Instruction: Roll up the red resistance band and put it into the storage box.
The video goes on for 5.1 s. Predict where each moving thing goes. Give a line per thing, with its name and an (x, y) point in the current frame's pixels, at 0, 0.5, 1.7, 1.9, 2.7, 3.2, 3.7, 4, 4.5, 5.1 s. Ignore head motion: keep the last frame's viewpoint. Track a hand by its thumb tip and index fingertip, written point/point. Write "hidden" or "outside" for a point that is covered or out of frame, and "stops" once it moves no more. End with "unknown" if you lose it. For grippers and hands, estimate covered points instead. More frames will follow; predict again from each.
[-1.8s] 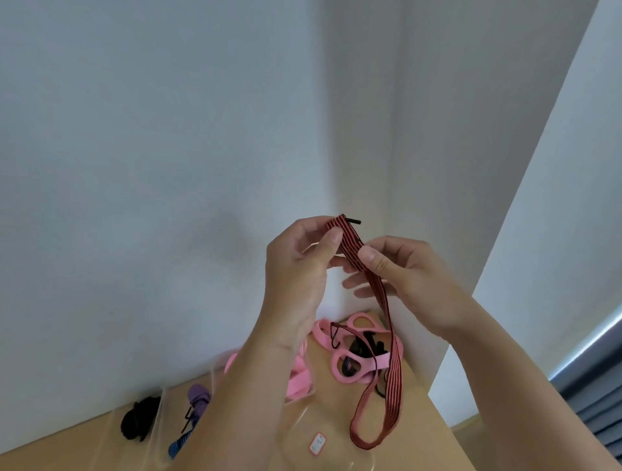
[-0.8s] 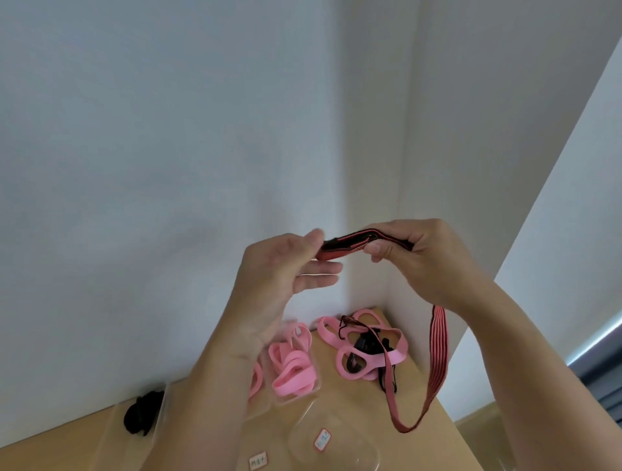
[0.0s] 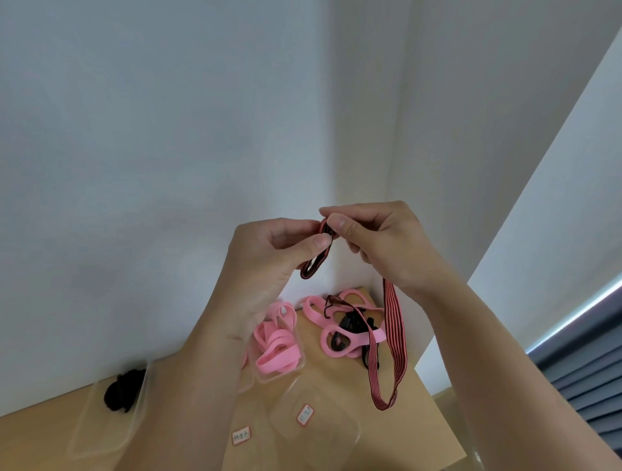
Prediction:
red and black striped elastic band with hooks: (323, 243) (327, 237) (362, 241) (362, 249) (348, 221) (372, 229) (385, 256) (387, 208) (386, 222) (374, 215)
left hand: (325, 238)/(325, 225) (311, 216)/(304, 193) (356, 225)/(349, 229) (354, 225)/(345, 226) (348, 230)/(336, 209) (381, 230)/(368, 220) (376, 242)/(386, 219) (379, 203)/(377, 185) (358, 238)/(379, 217) (364, 223)/(363, 203)
right hand: (334, 217)/(323, 213) (325, 211)/(311, 209) (377, 192)/(366, 204) (362, 204)/(349, 215) (383, 204)/(355, 216) (391, 203)/(356, 230) (376, 226)/(378, 267) (387, 198)/(365, 248) (380, 204)/(392, 234) (383, 197)/(388, 233)

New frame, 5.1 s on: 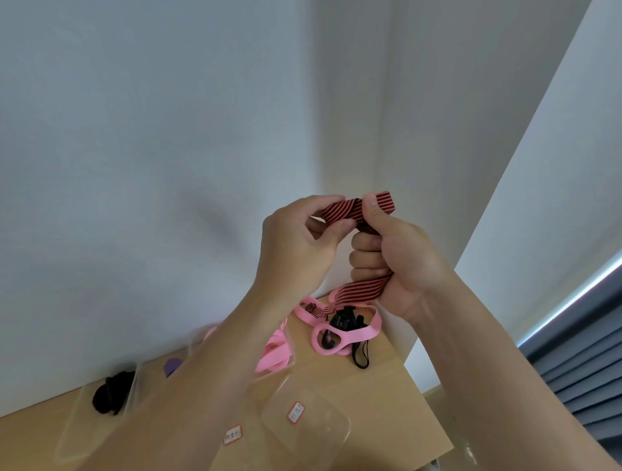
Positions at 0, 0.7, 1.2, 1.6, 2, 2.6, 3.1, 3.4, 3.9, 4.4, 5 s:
red and black striped elastic band with hooks: (356, 211) (349, 220) (356, 228) (356, 240) (355, 222) (346, 211) (357, 229) (334, 216) (353, 210) (344, 206) (360, 206)
left hand: (347, 219)/(345, 200) (352, 222)/(344, 216) (334, 230)/(338, 216) (358, 234)/(353, 221) (355, 231)/(351, 213) (348, 215)/(344, 204) (333, 229)/(347, 201) (321, 220)/(322, 191) (343, 242)/(340, 182) (327, 209)/(327, 206) (329, 213)/(336, 203)
right hand: (364, 194)/(368, 228) (361, 211)/(371, 244) (374, 203)/(348, 251) (371, 219)/(354, 255) (376, 209)/(377, 241) (375, 196)/(365, 257) (353, 194)/(359, 245) (336, 183)/(357, 240) (343, 181)/(363, 244) (364, 184)/(354, 240) (378, 177)/(351, 246)

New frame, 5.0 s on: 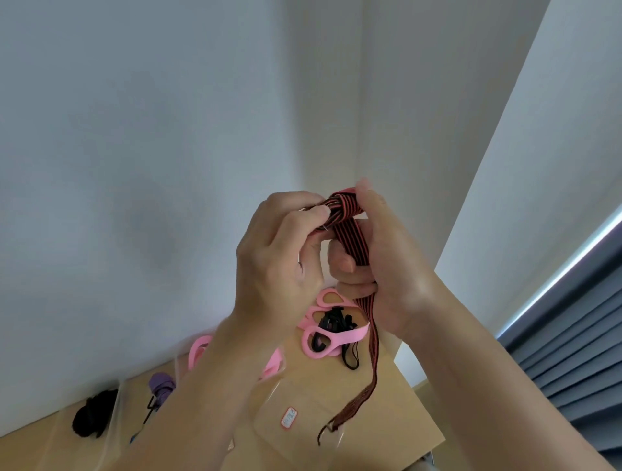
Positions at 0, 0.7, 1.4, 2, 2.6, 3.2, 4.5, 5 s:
red and black striped elastic band with hooks: (340, 209) (317, 215) (305, 227) (337, 222) (340, 214) (342, 223) (305, 245) (289, 311)
left hand: (310, 217)/(316, 207) (316, 222)/(309, 199) (302, 242)/(298, 206) (303, 225)/(311, 208) (320, 231)/(316, 223) (313, 233)/(300, 188) (291, 215)/(286, 237) (294, 277)/(295, 292)
right hand: (357, 179)/(332, 250) (335, 198)/(323, 247) (314, 210)/(304, 239) (335, 188)/(329, 243) (344, 188)/(325, 250) (315, 235)/(333, 272) (339, 248)/(320, 255) (300, 226)/(293, 229)

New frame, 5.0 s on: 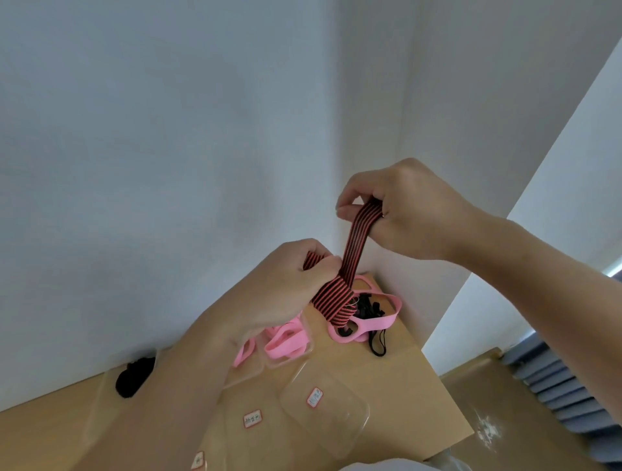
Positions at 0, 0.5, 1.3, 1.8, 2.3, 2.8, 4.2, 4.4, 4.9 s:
red and black striped elastic band with hooks: (333, 291) (334, 253) (382, 213) (378, 225) (374, 264) (361, 270) (315, 277) (307, 291) (288, 282)
left hand: (338, 258)/(339, 273) (328, 224)/(316, 243) (368, 184)/(365, 204) (373, 212)/(372, 197) (364, 255)/(375, 247) (349, 267)/(373, 260) (347, 264)/(333, 268) (346, 278)/(326, 282) (322, 266)/(303, 269)
right hand: (349, 205)/(340, 208) (355, 289)/(390, 290) (395, 289)/(376, 278) (390, 301)/(382, 294) (391, 254)/(368, 252) (407, 225)/(416, 233) (413, 269)/(397, 271) (430, 277)/(422, 275) (407, 269)/(393, 272)

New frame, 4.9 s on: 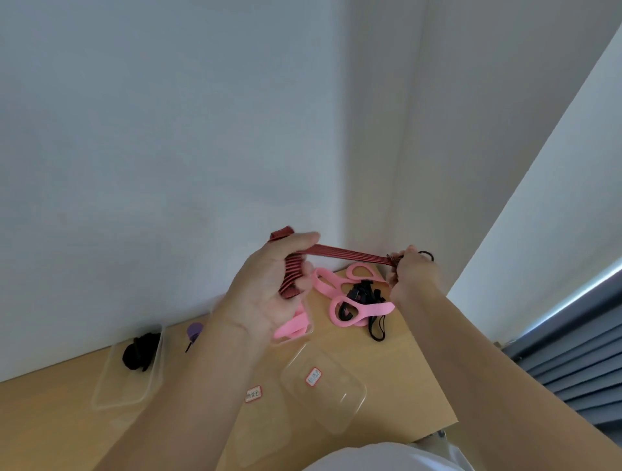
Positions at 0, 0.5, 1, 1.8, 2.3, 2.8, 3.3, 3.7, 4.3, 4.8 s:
red and black striped elastic band with hooks: (292, 260) (336, 233) (330, 226) (361, 223) (377, 217) (359, 219) (354, 223) (344, 214) (311, 215) (312, 217)
left hand: (325, 241)/(306, 244) (340, 192)/(339, 203) (328, 186)/(335, 202) (372, 192)/(363, 213) (370, 208)/(357, 256) (361, 214)/(330, 269) (357, 199)/(329, 252) (336, 196)/(335, 233) (300, 201)/(310, 228) (307, 204)/(324, 216)
right hand: (409, 254)/(395, 256) (327, 282)/(315, 275) (350, 246)/(361, 234) (354, 239)/(348, 227) (369, 223)/(364, 208) (360, 229)/(359, 200) (355, 223)/(364, 194) (340, 254)/(360, 227) (324, 302)/(334, 294) (363, 253)/(371, 298)

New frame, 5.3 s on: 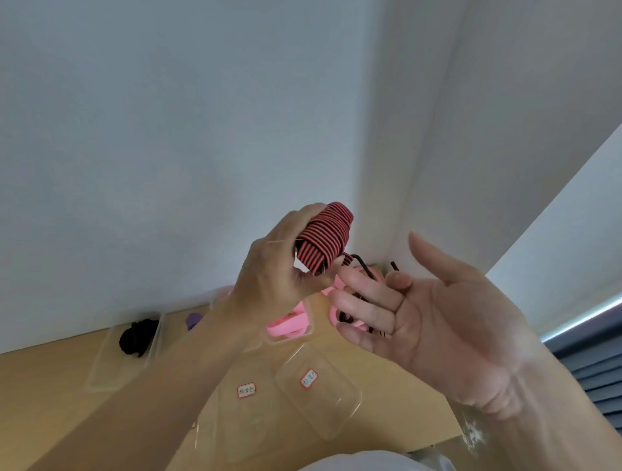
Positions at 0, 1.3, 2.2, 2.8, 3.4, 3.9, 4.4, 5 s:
red and black striped elastic band with hooks: (325, 238) (347, 230) (338, 240) (381, 238) (386, 250) (389, 236) (388, 245) (371, 257)
left hand: (342, 253)/(316, 202) (368, 246)/(369, 223) (356, 243)/(344, 235) (416, 240)/(402, 236) (381, 268)/(382, 239) (361, 253)/(374, 218) (345, 273)/(365, 235) (347, 278)/(366, 237)
right hand: (405, 238)/(402, 281) (363, 228)/(360, 234) (385, 259)/(404, 284) (434, 236)/(413, 248) (413, 249)/(419, 275) (401, 297)/(417, 294) (391, 281)/(381, 283) (369, 287)/(379, 293)

